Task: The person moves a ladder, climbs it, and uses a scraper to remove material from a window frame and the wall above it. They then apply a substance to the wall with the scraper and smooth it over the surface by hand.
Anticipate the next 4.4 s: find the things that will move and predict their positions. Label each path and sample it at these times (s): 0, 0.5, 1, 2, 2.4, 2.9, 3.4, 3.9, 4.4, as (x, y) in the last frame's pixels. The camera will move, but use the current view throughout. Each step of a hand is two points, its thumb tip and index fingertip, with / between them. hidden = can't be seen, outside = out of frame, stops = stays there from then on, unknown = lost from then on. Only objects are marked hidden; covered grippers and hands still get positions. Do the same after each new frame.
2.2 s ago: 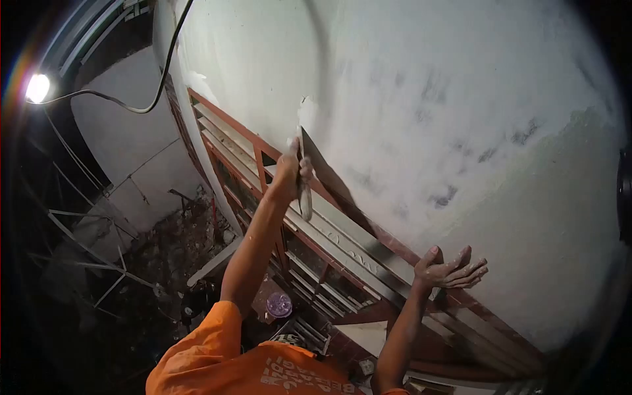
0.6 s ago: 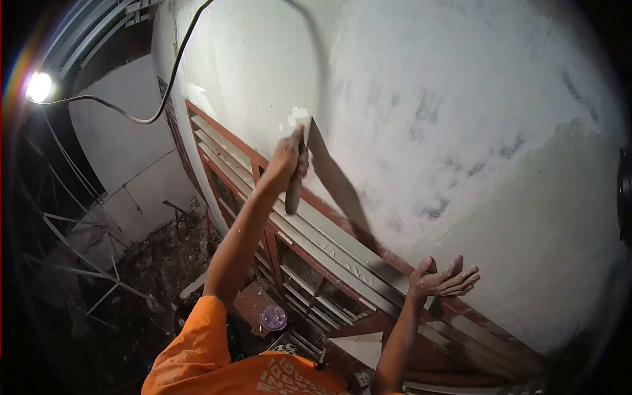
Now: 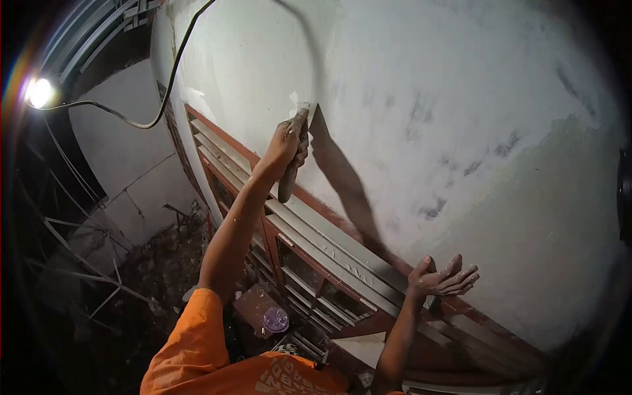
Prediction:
metal scraper with green handle: (296, 152) (304, 145) (298, 139) (293, 129) (301, 109) (304, 95) (341, 251) (417, 287) (412, 283)
left hand: (303, 114)/(304, 139) (308, 107)/(311, 130) (303, 101)/(305, 128) (301, 91)/(301, 118) (312, 70)/(312, 99) (309, 51)/(309, 82) (361, 241)/(360, 245) (407, 262)/(411, 250) (404, 223)/(412, 200)
right hand: (431, 257)/(461, 254) (432, 257)/(461, 255) (432, 257)/(461, 255) (431, 258)/(459, 255) (432, 258)/(459, 255) (433, 258)/(460, 256) (428, 265)/(459, 259) (401, 300)/(427, 287) (397, 285)/(420, 274)

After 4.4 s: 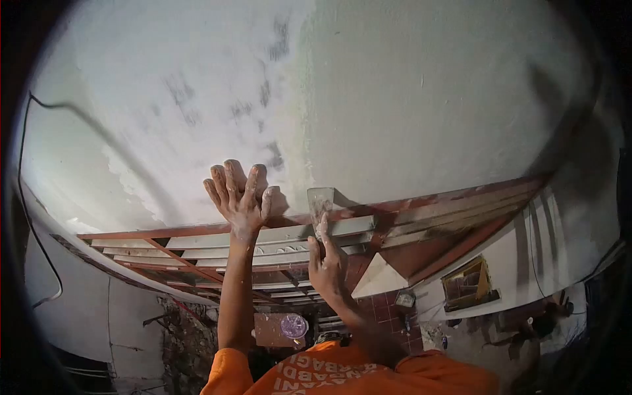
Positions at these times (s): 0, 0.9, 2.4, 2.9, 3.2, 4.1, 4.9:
metal scraper with green handle: (324, 229) (340, 220) (351, 211) (343, 203) (345, 221) (341, 205) (345, 210)
right hand: (313, 242)/(324, 217) (330, 228)/(343, 201) (338, 206)/(340, 187) (328, 199)/(330, 178) (331, 210)/(334, 190) (324, 203)/(328, 179) (328, 207)/(332, 183)

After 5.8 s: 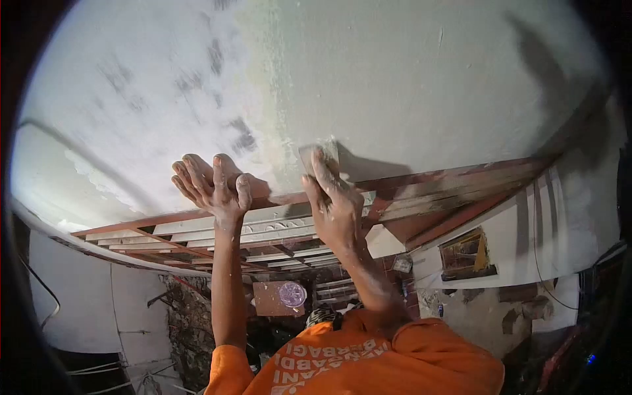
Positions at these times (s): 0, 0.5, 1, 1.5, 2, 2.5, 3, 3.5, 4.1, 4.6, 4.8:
metal scraper with green handle: (328, 190) (330, 178) (332, 176) (326, 178) (325, 188) (322, 178) (315, 178) (316, 188) (317, 199) (322, 199) (313, 176)
right hand: (307, 184)/(312, 154) (306, 174)/(316, 138) (308, 170)/(313, 136) (300, 176)/(306, 142) (305, 182)/(311, 151) (298, 172)/(304, 137) (294, 171)/(296, 136) (297, 182)/(299, 152) (298, 183)/(302, 155) (302, 180)/(304, 153) (293, 167)/(295, 138)

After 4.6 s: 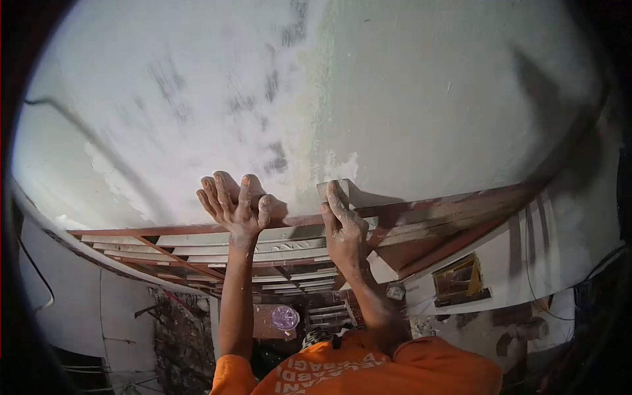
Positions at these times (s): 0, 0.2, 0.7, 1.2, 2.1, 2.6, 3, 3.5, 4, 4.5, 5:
metal scraper with green handle: (340, 220) (335, 199) (335, 204) (334, 198) (328, 208) (335, 205) (340, 219) (343, 186) (343, 174) (343, 179) (339, 181)
right hand: (322, 203)/(327, 179) (317, 190)/(322, 164) (317, 200)/(319, 173) (315, 191)/(318, 165) (311, 194)/(317, 167) (318, 191)/(326, 165) (324, 203)/(332, 178) (324, 175)/(333, 145) (320, 162)/(335, 127) (320, 170)/(331, 137) (315, 172)/(326, 138)

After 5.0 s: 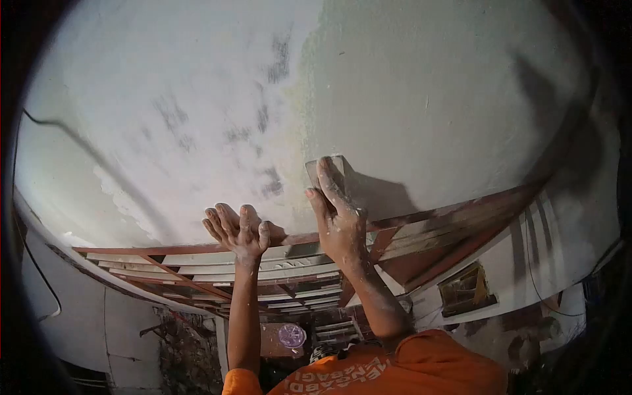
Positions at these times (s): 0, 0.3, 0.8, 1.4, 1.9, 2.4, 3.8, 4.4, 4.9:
metal scraper with green handle: (334, 204) (338, 216) (342, 192) (327, 197) (324, 199) (327, 203) hidden (374, 326) (345, 331)
right hand: (312, 197)/(320, 165) (317, 203)/(325, 174) (319, 185)/(328, 152) (306, 187)/(312, 153) (301, 194)/(305, 163) (306, 198)/(313, 167) (385, 302)/(384, 297) (370, 313)/(363, 309) (346, 344)/(349, 331)

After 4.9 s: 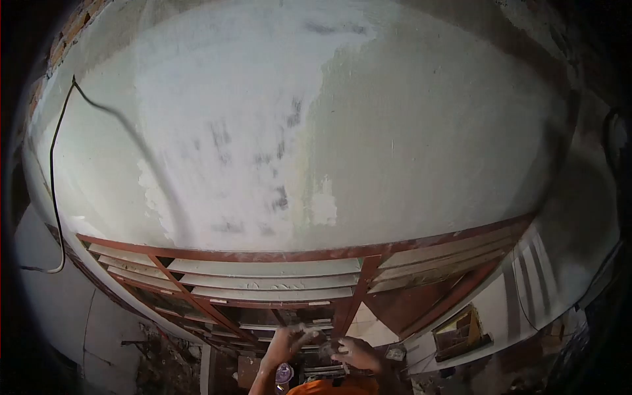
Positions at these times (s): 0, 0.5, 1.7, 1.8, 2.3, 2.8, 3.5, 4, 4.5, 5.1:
metal scraper with green handle: (331, 347) (307, 322) (291, 201) (285, 199) (251, 177) (228, 151) (248, 149) (212, 158) (251, 156) (244, 163)
left hand: (313, 334)/(315, 330) (299, 314)/(298, 303) (296, 165)/(305, 170) (290, 161)/(301, 172) (277, 154)/(278, 162) (268, 132)/(255, 148) (285, 132)/(271, 146) (243, 137)/(238, 151) (279, 143)/(274, 147) (276, 147)/(271, 158)
right hand: (330, 357)/(334, 348) (322, 342)/(320, 336) (295, 231)/(296, 223) (320, 229)/(333, 213) (345, 212)/(370, 191) (341, 212)/(366, 192) (338, 217)/(368, 195) (350, 221)/(375, 197) (376, 209)/(402, 188) (377, 214)/(403, 192)

